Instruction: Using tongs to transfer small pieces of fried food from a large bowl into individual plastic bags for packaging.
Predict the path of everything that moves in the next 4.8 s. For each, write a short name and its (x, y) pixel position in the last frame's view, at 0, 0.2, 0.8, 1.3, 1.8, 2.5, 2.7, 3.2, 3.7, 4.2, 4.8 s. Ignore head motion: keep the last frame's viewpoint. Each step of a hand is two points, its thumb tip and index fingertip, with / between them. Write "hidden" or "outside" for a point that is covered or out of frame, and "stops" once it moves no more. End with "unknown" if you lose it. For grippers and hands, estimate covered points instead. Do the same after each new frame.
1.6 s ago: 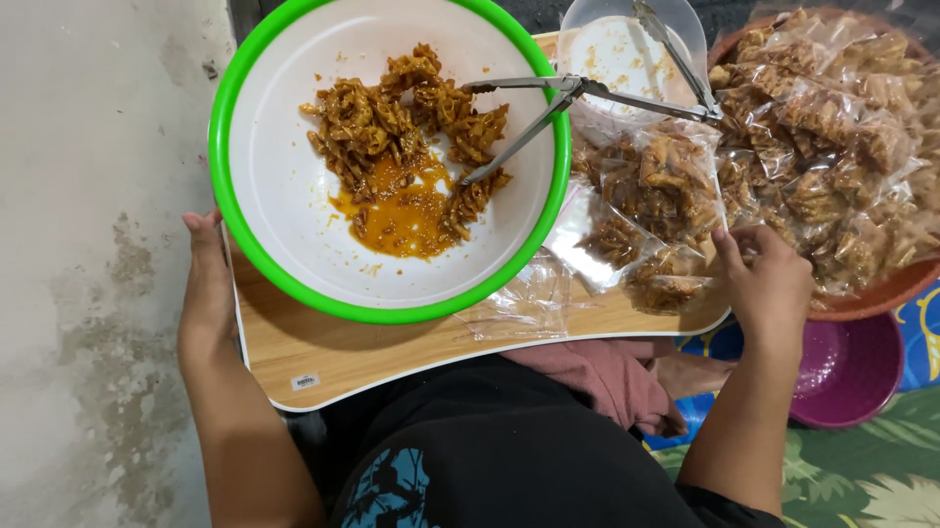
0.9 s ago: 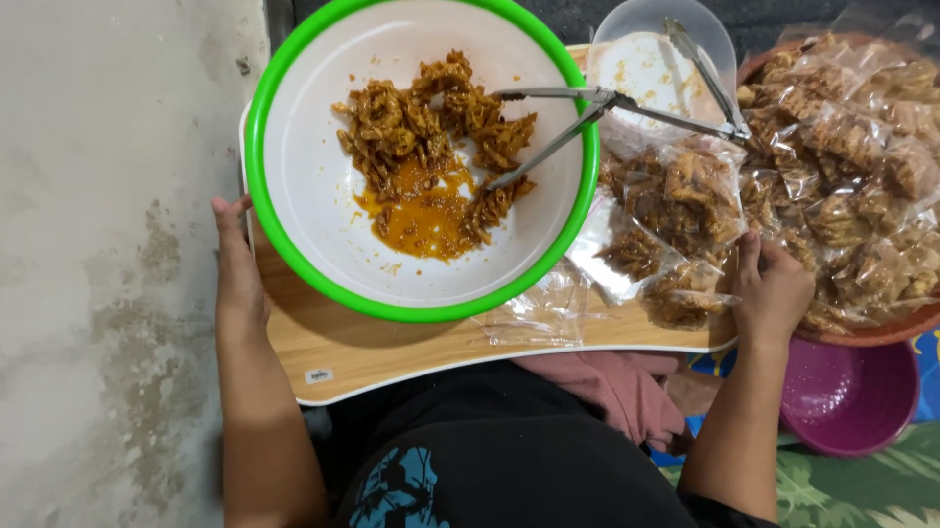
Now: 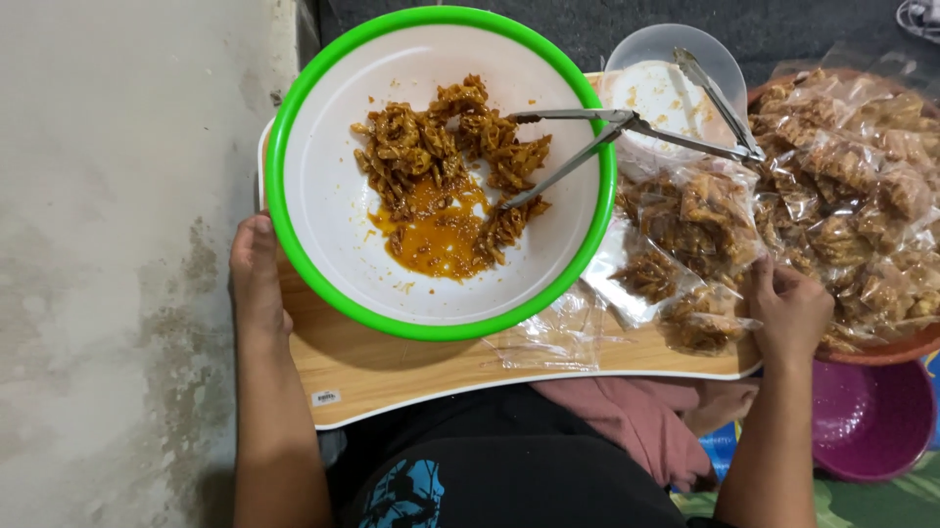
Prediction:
wooden lap table: (508, 252) (514, 255) (522, 255) (530, 255) (535, 253) (538, 253) (537, 251) (521, 250) (520, 246) (516, 242) (510, 243)
left hand: (263, 221)/(282, 216) (267, 223)/(285, 222) (262, 215)/(278, 197) (265, 214)/(277, 190) (266, 214)/(282, 194) (266, 213)/(278, 192) (267, 213)/(274, 188) (261, 215)/(284, 210) (261, 215)/(276, 231) (240, 205)/(270, 219) (218, 201)/(262, 214)
right hand: (762, 254)/(755, 275) (765, 255)/(758, 270) (756, 253)/(750, 274) (754, 250)/(744, 277) (756, 248)/(741, 281) (759, 251)/(742, 264) (757, 249)/(739, 259) (757, 254)/(754, 268) (755, 251)/(750, 266) (762, 263)/(761, 274) (756, 260)/(750, 276)

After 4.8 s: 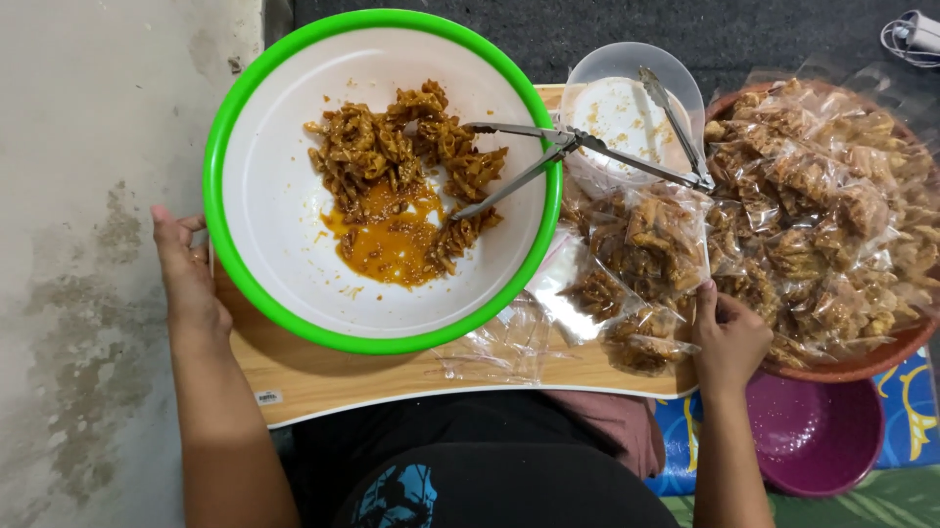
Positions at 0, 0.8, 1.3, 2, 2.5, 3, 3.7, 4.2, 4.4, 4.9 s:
white bowl with green rim: (382, 182) (385, 174) (366, 193) (349, 205) stops
metal tongs: (521, 153) (461, 136) stops
left hand: (156, 215)/(209, 223) (179, 219)/(212, 228) (188, 249)/(200, 263) (122, 249)/(95, 232) (200, 229)/(176, 208) (513, 376)/(538, 349) (559, 344)/(553, 278) (542, 344)/(525, 275) (541, 345)/(522, 274) (527, 334)/(541, 290)
right hand: (705, 281)/(703, 295) (776, 281)/(752, 291) (586, 274)/(546, 238) (560, 236)/(539, 245) (559, 216)/(547, 200) (642, 208)/(580, 175) (654, 217)/(592, 182) (539, 257)/(531, 250) (553, 246)/(552, 248) (601, 207)/(611, 208)

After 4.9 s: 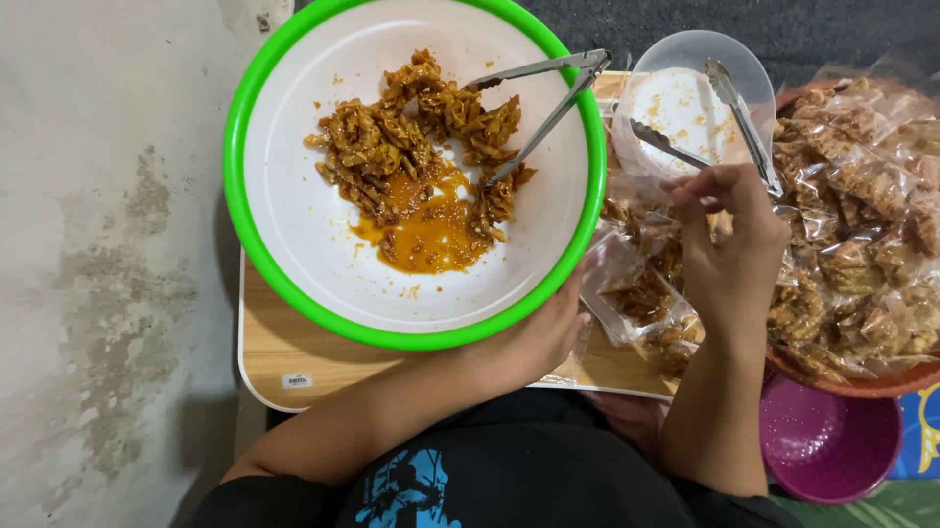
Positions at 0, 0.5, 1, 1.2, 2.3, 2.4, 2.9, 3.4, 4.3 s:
small clear plastic bag: (649, 183) (649, 187) (649, 183) (649, 183) (379, 130) (377, 128) (314, 122) (176, 160) (322, 142)
left hand: (572, 317)/(592, 273) (616, 251)/(595, 213) (571, 270)/(605, 237) (622, 334)/(672, 305) (345, 147)/(340, 152) (338, 146)/(337, 151) (269, 135)/(281, 135) (115, 168)/(135, 178) (266, 147)/(272, 153)
right hand: (677, 190)/(690, 192) (674, 199)/(696, 206) (684, 200)/(704, 210) (692, 198)/(709, 204) (527, 172)/(495, 56) (518, 170)/(487, 57) (384, 213)/(371, 189) (313, 171)/(326, 174) (657, 200)/(658, 183)

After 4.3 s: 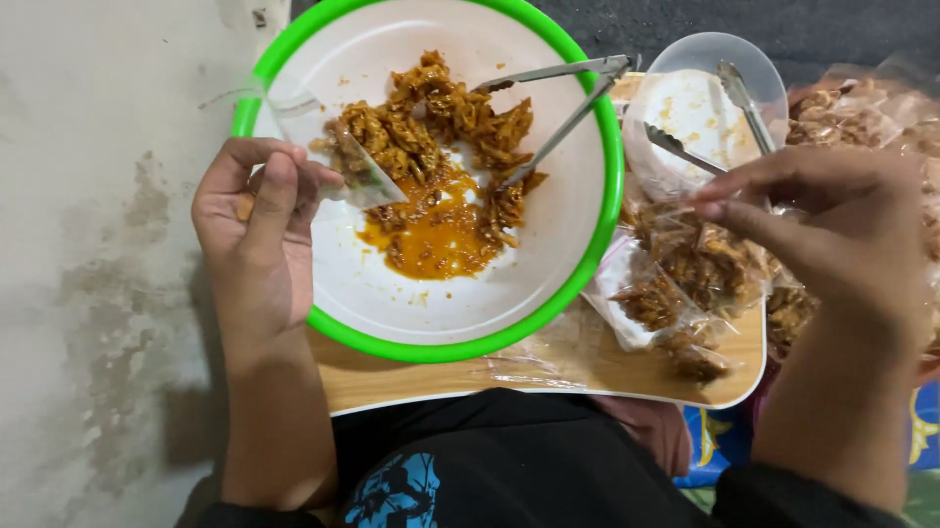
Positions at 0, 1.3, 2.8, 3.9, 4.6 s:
metal tongs: (558, 97) (537, 116) (466, 133) (512, 94) (475, 96)
small clear plastic bag: (341, 154) (346, 143) (306, 120) (299, 97) (295, 104)
left hand: (284, 161)/(288, 165) (294, 160)/(301, 166) (242, 129)/(250, 134) (254, 128)/(264, 136) (261, 129)/(259, 140)
right hand: (684, 211)/(685, 194) (553, 165)/(544, 78) (458, 160)/(457, 111) (500, 124)/(505, 69) (401, 104)/(401, 104)

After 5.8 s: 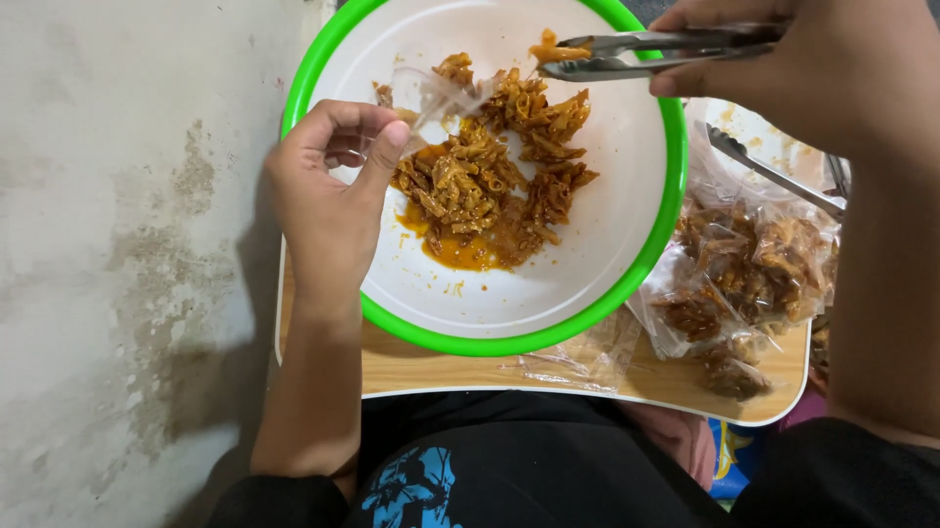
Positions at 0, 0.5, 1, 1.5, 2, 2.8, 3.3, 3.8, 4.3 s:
metal tongs: (654, 53) (657, 81) (652, 99) (648, 107) (652, 107) (666, 97) (591, 122) (578, 138) (582, 148)
small clear plastic bag: (438, 106) (451, 129) (440, 109) (462, 115) (454, 120) (462, 122) (462, 119) (462, 127) (470, 136)
small portion of fried food: (555, 51) (566, 77) (562, 103) (564, 109) (568, 107) (572, 61) (500, 87) (483, 104) (481, 122)
left hand: (404, 120)/(392, 127) (416, 134)/(388, 129) (422, 139)/(399, 155) (442, 150)/(430, 132) (429, 139)/(421, 120) (425, 130)/(425, 119) (419, 133)/(420, 123) (427, 144)/(425, 130) (429, 150)/(430, 139)
right hand: (660, 78)/(666, 22) (658, 107)/(667, 48) (645, 119)/(657, 70) (641, 127)/(653, 79) (649, 128)/(663, 78) (667, 133)/(671, 84) (604, 152)/(599, 114) (587, 164)/(571, 132) (592, 179)/(576, 145)

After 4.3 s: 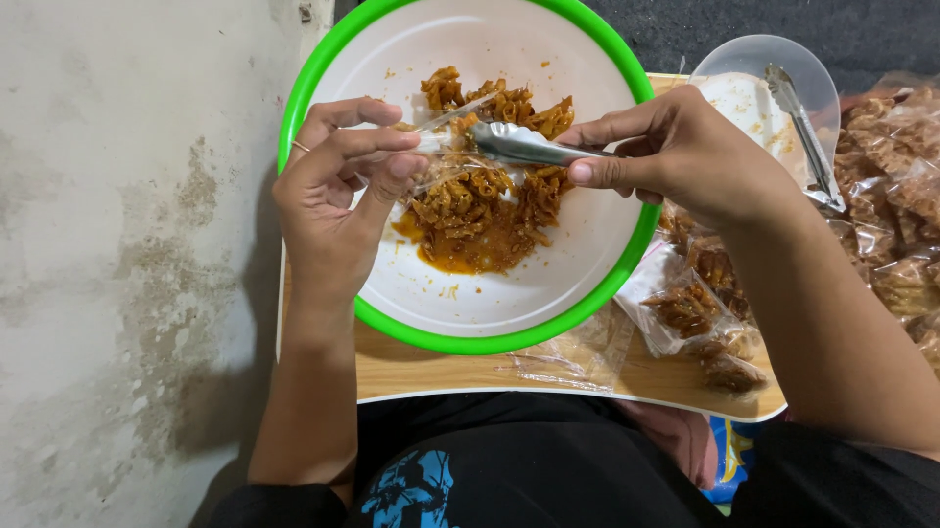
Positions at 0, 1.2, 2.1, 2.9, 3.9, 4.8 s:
metal tongs: (561, 151) (576, 155) (552, 178) (546, 185) (542, 195) (535, 196)
small clear plastic bag: (449, 141) (466, 161) (471, 166) (472, 169) (474, 181) (473, 172)
small portion of fried food: (464, 129) (467, 158) (453, 185) (451, 189) (447, 209) (440, 205)
left hand: (411, 155)/(412, 145) (462, 195)/(450, 138) (467, 211)/(470, 136) (441, 214)/(469, 137) (453, 216)/(482, 145) (461, 209)/(467, 135)
right hand: (571, 179)/(556, 148) (580, 193)/(567, 133) (553, 213)/(542, 158) (546, 217)/(534, 158) (543, 198)/(531, 164) (555, 184)/(547, 166)

